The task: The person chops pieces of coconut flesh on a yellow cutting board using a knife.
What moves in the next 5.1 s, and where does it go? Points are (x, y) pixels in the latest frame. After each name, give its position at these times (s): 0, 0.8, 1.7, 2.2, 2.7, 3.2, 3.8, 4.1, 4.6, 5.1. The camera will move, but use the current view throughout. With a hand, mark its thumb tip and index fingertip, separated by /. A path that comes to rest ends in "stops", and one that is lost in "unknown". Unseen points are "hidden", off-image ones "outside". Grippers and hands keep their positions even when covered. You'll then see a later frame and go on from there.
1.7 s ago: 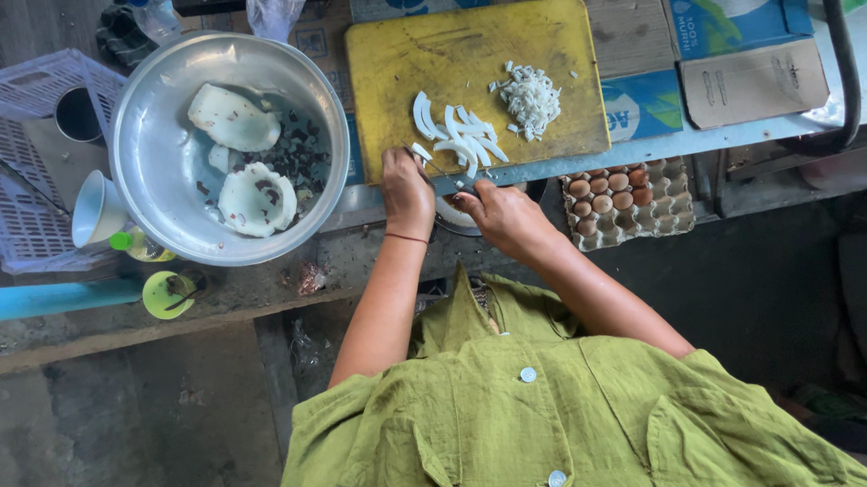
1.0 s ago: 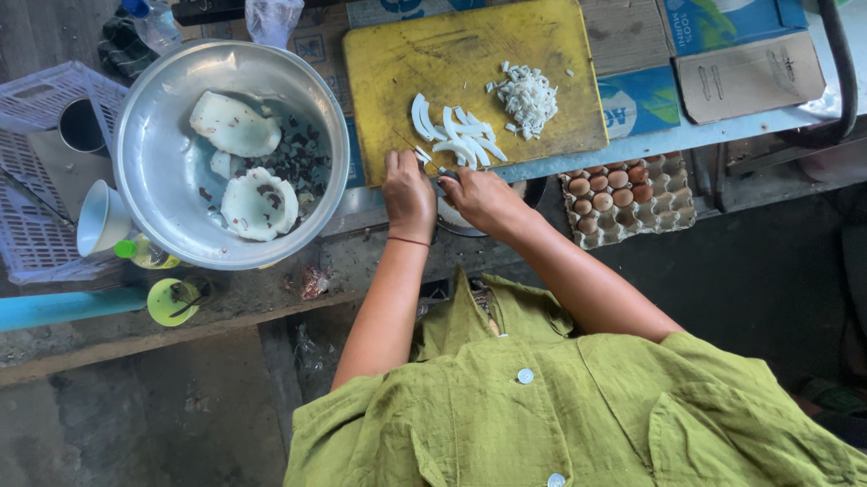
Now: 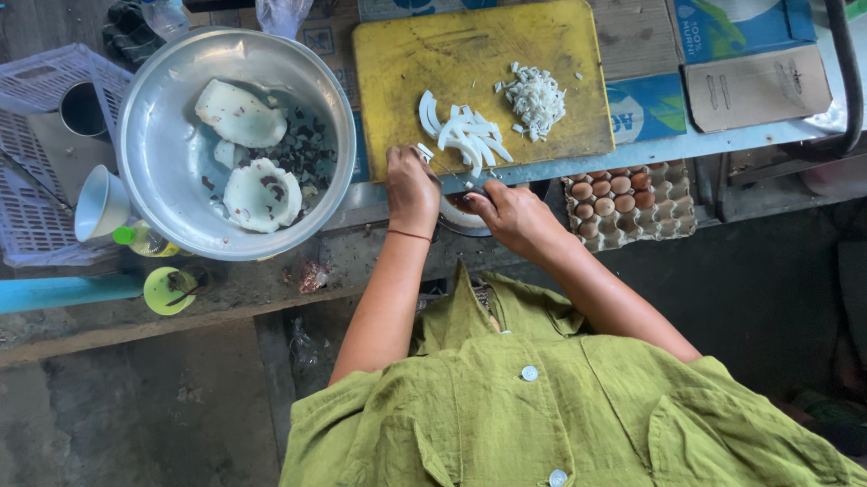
small kitchen knife: (440, 185) (441, 186) (458, 163) (438, 185) (437, 185) (437, 164) (461, 144) (436, 182) (435, 182) (435, 161)
right hand: (470, 198)/(490, 201) (465, 194)/(485, 202) (481, 178)/(488, 207) (469, 197)/(485, 200) (463, 193)/(485, 202) (447, 181)/(464, 196) (482, 161)/(488, 190) (463, 191)/(479, 197) (458, 189)/(477, 197) (443, 177)/(458, 197)

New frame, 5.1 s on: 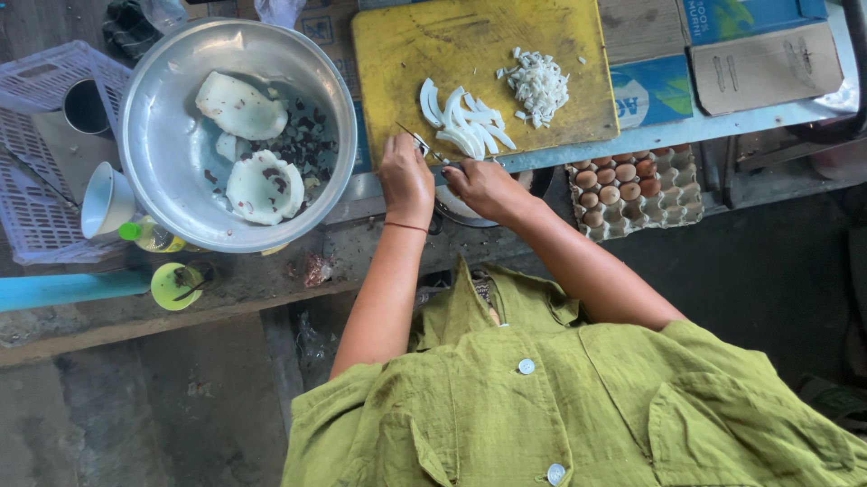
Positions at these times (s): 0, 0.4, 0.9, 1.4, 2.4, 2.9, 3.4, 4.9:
small kitchen knife: (436, 154) (450, 159) (434, 174) (436, 174) (456, 160) (435, 183) (434, 170) (432, 176)
right hand: (445, 170)/(461, 190) (471, 176)/(479, 202) (457, 185)/(473, 194) (452, 181)/(474, 194) (472, 179)/(484, 192) (459, 188)/(477, 198) (449, 181)/(469, 188) (453, 188)/(471, 199)

